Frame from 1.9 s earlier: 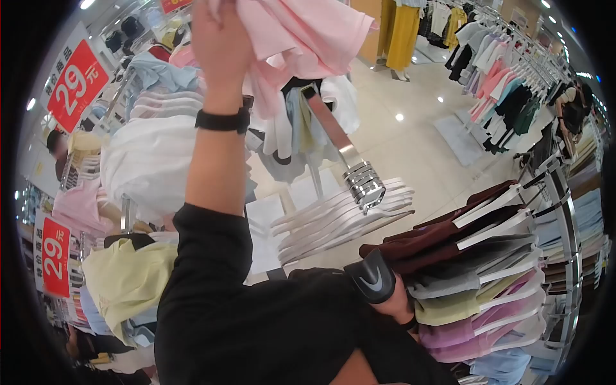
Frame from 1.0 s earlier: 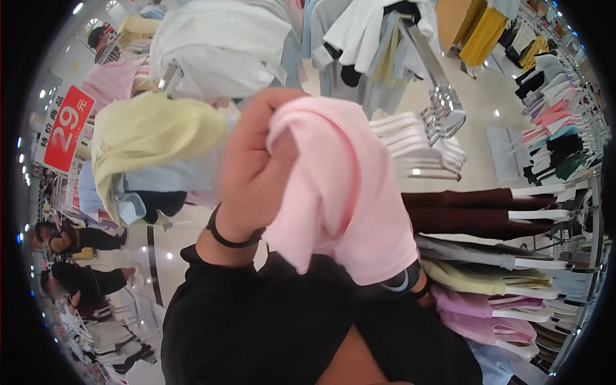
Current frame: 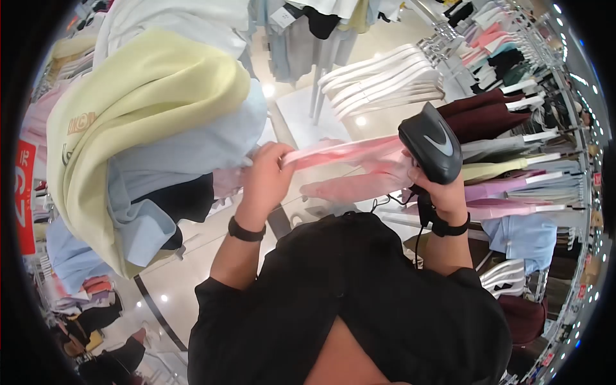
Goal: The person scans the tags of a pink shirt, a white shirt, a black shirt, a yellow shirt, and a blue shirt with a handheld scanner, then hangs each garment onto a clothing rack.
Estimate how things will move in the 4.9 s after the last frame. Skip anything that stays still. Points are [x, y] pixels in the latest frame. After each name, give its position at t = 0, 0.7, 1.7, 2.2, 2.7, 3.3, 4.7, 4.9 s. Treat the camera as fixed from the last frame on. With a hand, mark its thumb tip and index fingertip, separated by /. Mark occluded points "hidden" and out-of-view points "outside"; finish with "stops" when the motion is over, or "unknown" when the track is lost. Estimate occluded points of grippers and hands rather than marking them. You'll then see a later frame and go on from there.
pink T-shirt: [356, 168] [356, 148] [357, 158] [322, 176] [325, 180] [310, 167] [300, 160] [371, 145]
black handheld barcode scanner: [431, 144] [427, 133] [429, 134] [433, 95] [429, 97] [444, 109] [394, 183] [412, 177]
white clothes hanger: hidden hidden [457, 65] [457, 65] [423, 71] [451, 66] [420, 135] [434, 129]
left hand: [291, 162]/[291, 155] [300, 120]/[299, 112] [314, 150]/[320, 138] [304, 169]/[307, 159] [302, 172]/[303, 165] [289, 161]/[292, 153] [369, 153]/[369, 135] [363, 151]/[370, 124]
right hand: [406, 175]/[412, 145] [416, 163]/[418, 135] [415, 153]/[417, 132] [421, 107]/[444, 78] [413, 111]/[420, 95] [423, 124]/[425, 100] [376, 193]/[381, 154] [388, 193]/[397, 145]

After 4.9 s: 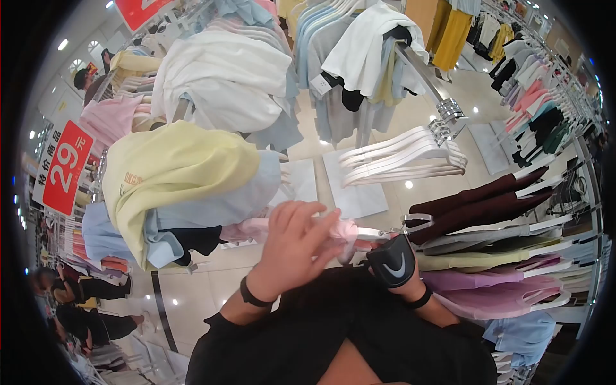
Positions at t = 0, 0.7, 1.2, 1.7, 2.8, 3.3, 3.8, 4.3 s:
pink T-shirt: [337, 233] [311, 241] [320, 261] [320, 249] [332, 241] [333, 233] [335, 236] [316, 250]
black handheld barcode scanner: [392, 262] [418, 213] [366, 237] [399, 218] [382, 250] [397, 245] [393, 246] [365, 255]
white clothes hanger: [371, 234] [353, 237] [359, 277] [317, 240] [337, 228] [349, 224] [342, 224] [326, 232]
left hand: [332, 236]/[337, 216] [293, 246]/[293, 232] [303, 268]/[308, 253] [266, 250]/[268, 237] [286, 243]/[289, 228] [293, 239]/[291, 218] [294, 238]/[293, 229] [279, 246]/[277, 240]
right hand: [367, 272]/[382, 231] [400, 232]/[403, 228] [361, 268]/[361, 240] [389, 243]/[391, 229] [375, 259]/[377, 239] [386, 254]/[392, 231] [383, 257]/[390, 231] [357, 268]/[362, 242]

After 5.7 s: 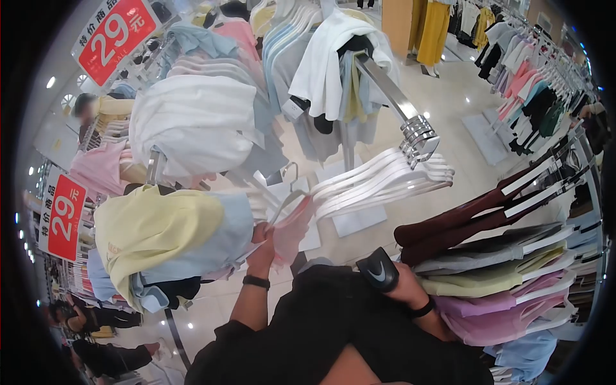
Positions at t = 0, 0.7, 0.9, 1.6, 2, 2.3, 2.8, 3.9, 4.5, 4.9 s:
pink T-shirt: [293, 229] [341, 167] [348, 163] [356, 147] [348, 147] [348, 147] [357, 155] [347, 159] [347, 156] [342, 154]
black handheld barcode scanner: [378, 270] [387, 274] [389, 275] [390, 276] [395, 280] [395, 274] [394, 273] [367, 245] [373, 224] [364, 255]
white clothes hanger: [291, 199] [340, 147] [357, 136] [358, 108] stops
left hand: [272, 228]/[267, 226] [312, 173]/[309, 168] [326, 160]/[322, 153] [322, 134]/[315, 127] [296, 152]/[283, 144] [318, 209]/[308, 200] [353, 208]/[346, 200] [343, 218]/[356, 220] [355, 257]/[358, 249] [340, 220]/[346, 224]
right hand: [376, 286]/[374, 266] [384, 288]/[386, 271] [384, 289]/[386, 271] [384, 290]/[388, 272] [386, 293]/[391, 274] [386, 289]/[392, 269] [387, 284]/[394, 267] [360, 262]/[364, 246] [362, 242]/[363, 228] [360, 272]/[365, 259]

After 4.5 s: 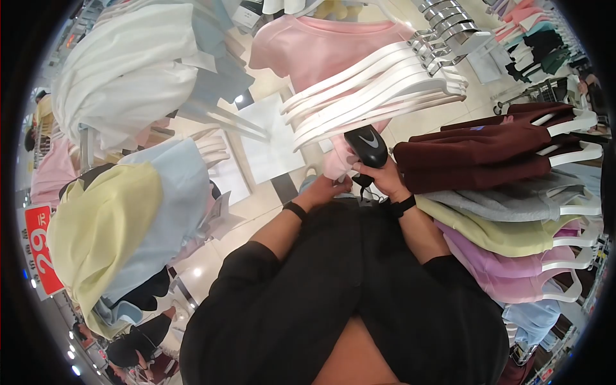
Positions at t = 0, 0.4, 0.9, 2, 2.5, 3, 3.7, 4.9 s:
black handheld barcode scanner: [367, 144] [359, 182] [357, 183] [344, 201] [349, 206] [350, 209] [370, 218] [398, 217]
left hand: [348, 184]/[350, 174] [323, 141]/[332, 144] [317, 135]/[329, 135] [319, 138]/[333, 138] [321, 144]/[335, 145] [323, 146]/[335, 149] [327, 152]/[338, 154] [261, 87]/[261, 83]
right hand: [355, 168]/[355, 149] [356, 204]/[359, 186] [353, 207]/[359, 191] [335, 222]/[341, 210] [340, 227]/[346, 215] [342, 230]/[347, 218] [360, 237]/[368, 226] [391, 240]/[391, 217]

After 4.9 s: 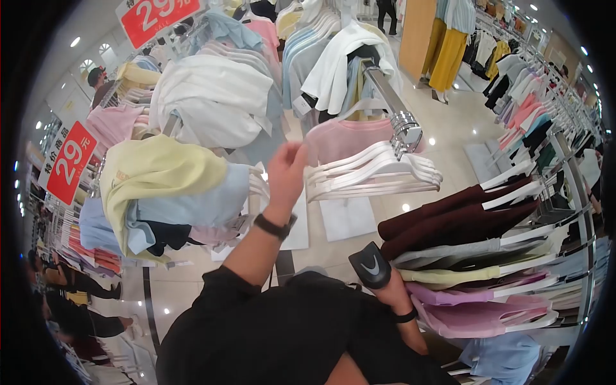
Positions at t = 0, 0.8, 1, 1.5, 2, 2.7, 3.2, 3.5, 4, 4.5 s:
white T-shirt: [337, 63] [355, 37] [356, 37] [278, 144] [288, 291] [252, 252] [237, 253] [235, 253] [316, 252] [305, 245]
black handheld barcode scanner: [371, 266] [375, 241] [376, 236] [380, 247] [340, 263] [339, 270] [318, 293] [318, 297] [360, 244] [359, 243]
left hand: [305, 148]/[305, 147] [328, 40]/[327, 41] [320, 16]/[321, 19] [153, 161]/[189, 116] [278, 303]/[284, 313] [209, 218]/[220, 221] [196, 222]/[205, 227] [201, 220]/[210, 220] [288, 248]/[290, 237] [308, 250]/[309, 236]
right hand: [362, 283]/[366, 266] [364, 257]/[368, 234] [366, 248]/[367, 235] [356, 260]/[365, 216] [330, 289]/[314, 258] [328, 292]/[328, 260] [321, 313]/[308, 282] [324, 317]/[312, 290] [341, 272]/[343, 236] [335, 270]/[339, 233]

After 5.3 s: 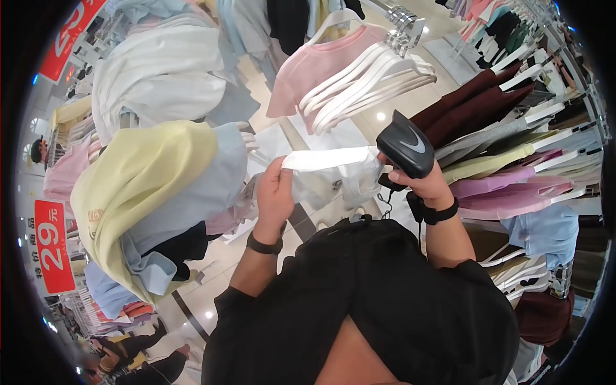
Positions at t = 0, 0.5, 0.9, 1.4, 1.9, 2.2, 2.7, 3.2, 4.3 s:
white T-shirt: [332, 171] [347, 206] [350, 192] [313, 162] [323, 142] [349, 142] [320, 179] [308, 233] [280, 241]
black handheld barcode scanner: [405, 145] [377, 183] [391, 178] [410, 174] [418, 180] [423, 182] [416, 187] [380, 191] [397, 207]
white clothes hanger: [371, 50] [371, 50] [371, 50] [371, 50] [371, 52] [377, 42] [315, 109] [324, 178] [345, 203]
left hand: [288, 164]/[295, 158] [341, 199]/[345, 188] [334, 173]/[338, 171] [301, 121]/[291, 123] [315, 102]/[311, 96] [326, 91]/[318, 93] [296, 170]/[292, 173] [293, 234]/[293, 233] [264, 233]/[261, 228]
right hand: [388, 178]/[386, 140] [373, 218]/[363, 184] [383, 207]/[376, 174] [404, 203]/[396, 173] [413, 207]/[405, 177] [418, 209]/[410, 180] [414, 213]/[407, 191] [378, 216]/[367, 182] [385, 226]/[378, 205]

